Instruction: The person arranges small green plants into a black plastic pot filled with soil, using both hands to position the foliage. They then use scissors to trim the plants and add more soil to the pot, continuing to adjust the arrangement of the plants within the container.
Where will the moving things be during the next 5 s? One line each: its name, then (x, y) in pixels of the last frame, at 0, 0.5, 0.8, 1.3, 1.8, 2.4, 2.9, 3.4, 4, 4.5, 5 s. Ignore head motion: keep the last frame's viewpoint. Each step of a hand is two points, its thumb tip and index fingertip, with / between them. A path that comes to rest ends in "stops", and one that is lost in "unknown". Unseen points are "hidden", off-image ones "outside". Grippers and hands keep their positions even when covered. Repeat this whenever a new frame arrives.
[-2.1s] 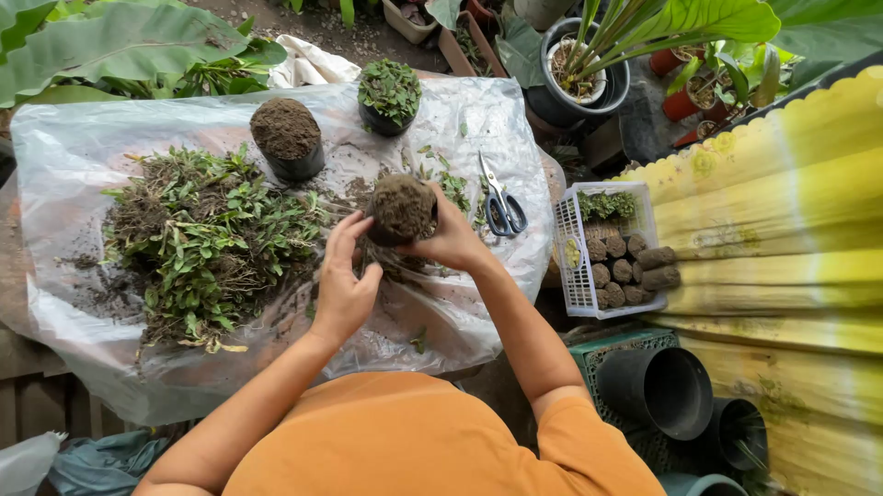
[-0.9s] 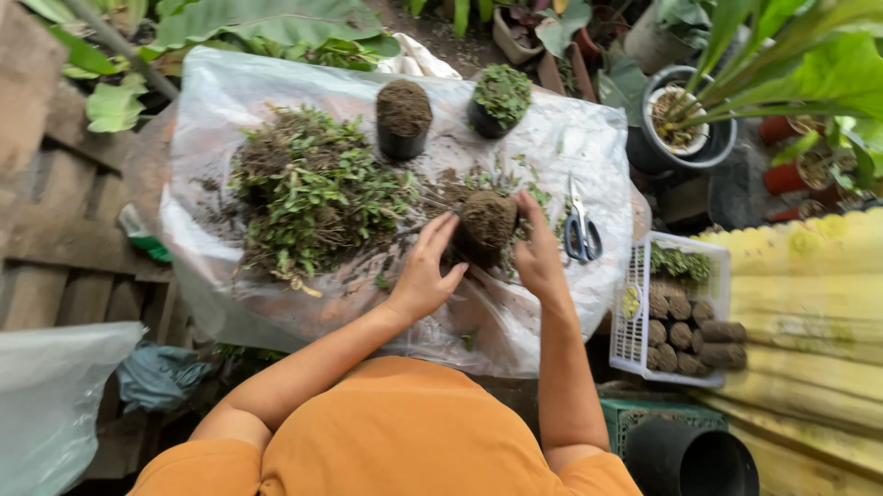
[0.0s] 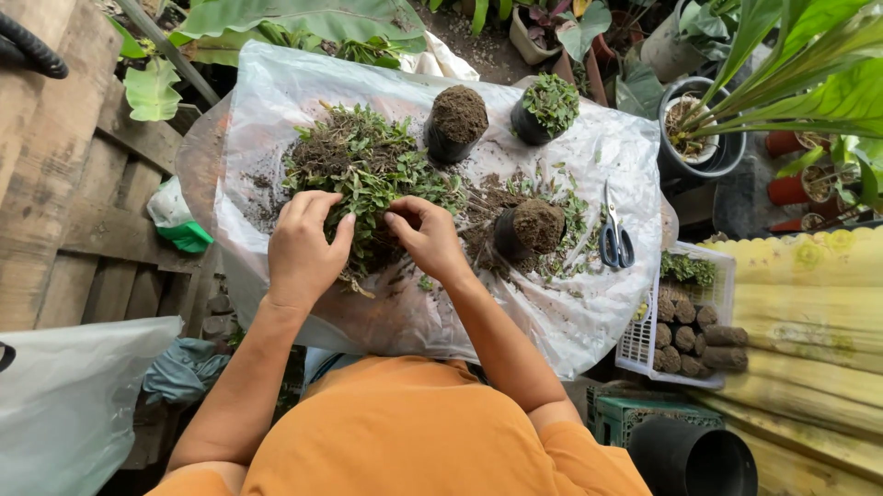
small clump of green plants: (367, 207) (391, 188) (412, 182) (407, 190) (402, 192) (405, 194) (413, 202) (424, 211) (446, 229) (480, 224) (490, 230)
left hand: (347, 217)/(336, 199) (366, 216)/(373, 187) (389, 218)/(386, 180) (377, 205)/(386, 187) (382, 207)/(380, 197) (394, 208)/(399, 191) (407, 228)/(415, 197) (412, 235)/(408, 195) (459, 253)/(465, 237) (487, 228)/(488, 217) (482, 230)/(477, 224)
right hand: (388, 218)/(387, 214) (398, 203)/(404, 180) (427, 184)/(434, 164) (478, 155)/(473, 132) (425, 218)/(440, 203) (429, 219)/(435, 206) (434, 233)/(446, 213) (452, 230)/(457, 211) (468, 248)/(479, 227) (532, 251)/(532, 238) (524, 247)/(534, 238)

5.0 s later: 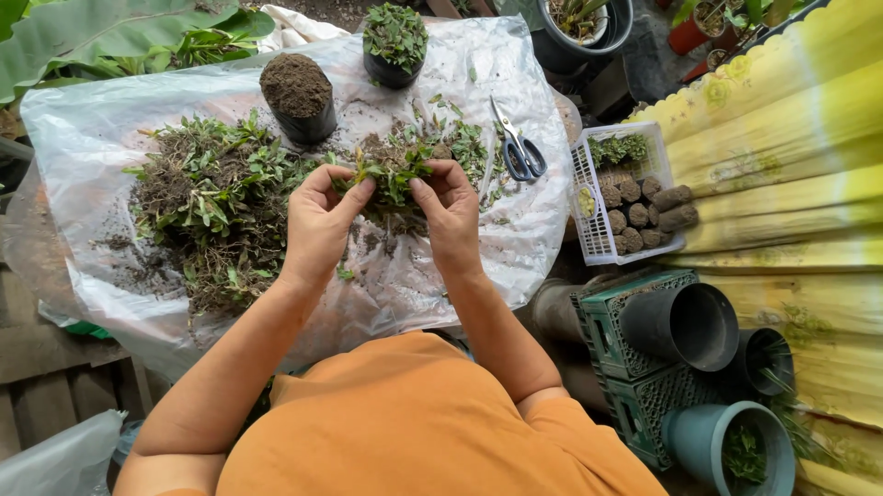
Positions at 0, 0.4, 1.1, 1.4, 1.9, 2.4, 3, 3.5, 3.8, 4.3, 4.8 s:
small clump of green plants: (390, 180) (410, 187) (440, 157) (438, 175) (436, 167) (440, 161) (440, 154) stops
left hand: (367, 183)/(360, 179) (398, 185)/(391, 164) (427, 135)/(422, 130) (424, 157)/(421, 151) (425, 144)/(413, 140) (426, 138)/(420, 133) (433, 135)/(425, 130) (427, 133)/(429, 129) stops
right hand: (415, 182)/(422, 169) (438, 182)/(443, 165) (461, 134)/(457, 126) (458, 155)/(455, 148) (459, 147)/(455, 145) (459, 140)/(458, 140) (456, 133)/(453, 131) (455, 130)/(453, 124) (465, 146)/(459, 138) (457, 142)/(457, 131) (464, 145)/(451, 139)

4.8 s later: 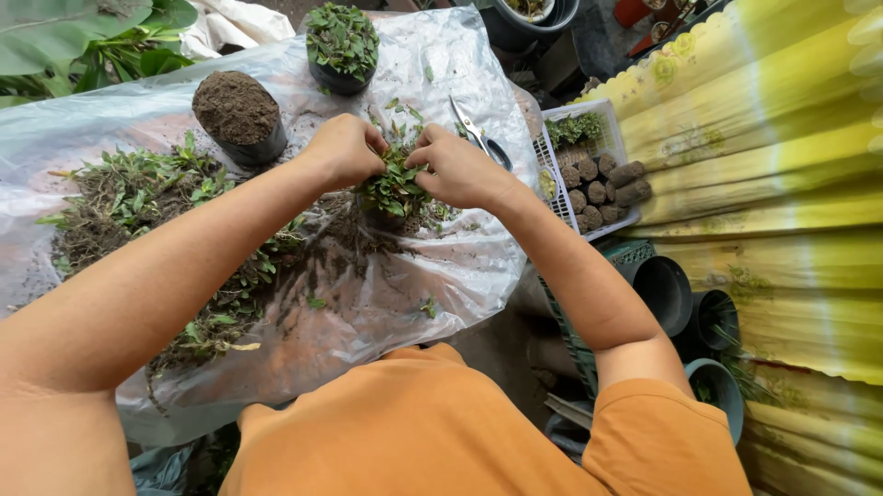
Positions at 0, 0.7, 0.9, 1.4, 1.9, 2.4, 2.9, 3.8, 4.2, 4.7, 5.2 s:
left hand: (380, 167)/(382, 156) (380, 200)/(380, 163) (380, 201)/(381, 160) (393, 195)/(388, 151) (388, 171)/(390, 141) (400, 185)/(385, 173) (399, 178)/(390, 159) (391, 176)/(394, 150) (387, 186)/(380, 159) (389, 191)/(380, 168) (382, 186)/(380, 170)
right hand: (423, 177)/(409, 169) (417, 195)/(410, 172) (415, 195)/(412, 170) (418, 187)/(401, 157) (423, 184)/(407, 150) (416, 189)/(407, 159) (419, 172)/(414, 160) (420, 171)/(401, 136) (423, 170)/(425, 147) (412, 200)/(423, 189) (411, 198)/(424, 181)

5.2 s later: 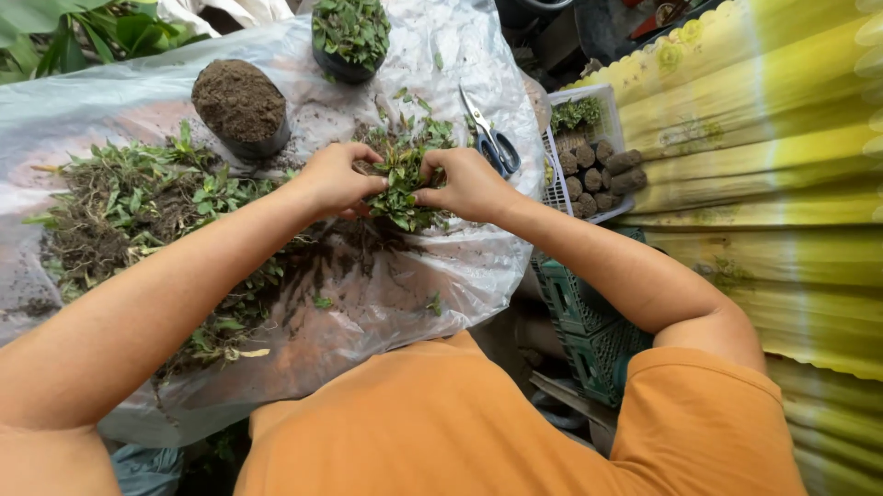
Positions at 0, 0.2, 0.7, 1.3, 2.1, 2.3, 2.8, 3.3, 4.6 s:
small clump of green plants: (404, 189) (402, 190) (399, 182) (399, 174) (403, 179) (402, 171) (409, 172) (409, 180) (409, 181)
left hand: (387, 189)/(383, 171) (390, 186)/(382, 167) (403, 193)/(375, 161) (401, 185)/(375, 157) (401, 188)/(373, 152) (402, 187)/(373, 156) (404, 186)/(376, 157) (404, 194)/(375, 156) (404, 195)/(374, 154)
right hand: (417, 203)/(431, 186) (417, 202)/(428, 182) (394, 166)/(407, 141) (391, 172)/(396, 156) (406, 165)/(404, 158) (405, 154)/(407, 160) (411, 161)/(400, 157) (427, 165)/(424, 157) (423, 192)/(420, 163)

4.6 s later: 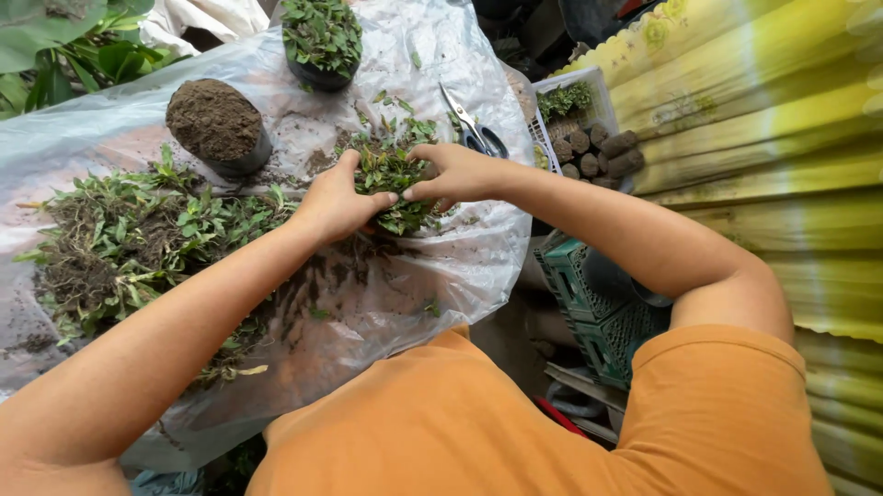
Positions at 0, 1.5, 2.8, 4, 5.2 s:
small clump of green plants: (393, 183) (357, 275) stops
left hand: (391, 197)/(358, 158) (375, 221)/(349, 184) (378, 222)/(352, 188) (392, 252)/(345, 190) (376, 229)/(350, 201)
right hand: (410, 192)/(405, 163) (398, 179)/(400, 151) (369, 141)/(390, 176) (362, 141)/(385, 171) (357, 158)/(380, 187)

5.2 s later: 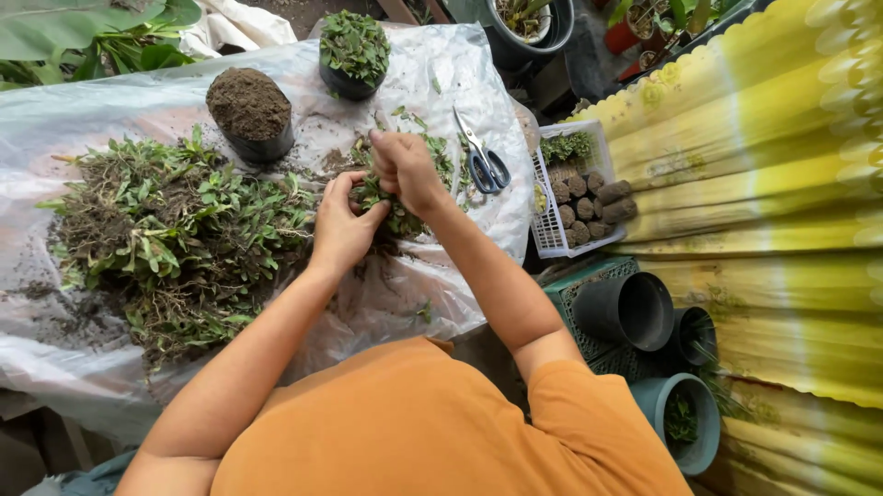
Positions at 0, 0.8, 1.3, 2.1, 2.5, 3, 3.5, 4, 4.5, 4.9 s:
left hand: (386, 207)/(365, 179) (386, 204)/(364, 177) (384, 205)/(362, 179) (378, 229)/(362, 174) (390, 235)/(364, 179) (394, 228)/(367, 188) (384, 214)/(364, 176) stops
right hand: (379, 135)/(396, 165) (439, 130)/(435, 170) (445, 120)/(454, 162) (389, 145)/(402, 177) (363, 167)/(383, 193) (348, 165)/(368, 191) (385, 136)/(392, 175) (383, 121)/(393, 158) (468, 110)/(473, 157) (434, 117)/(445, 157)

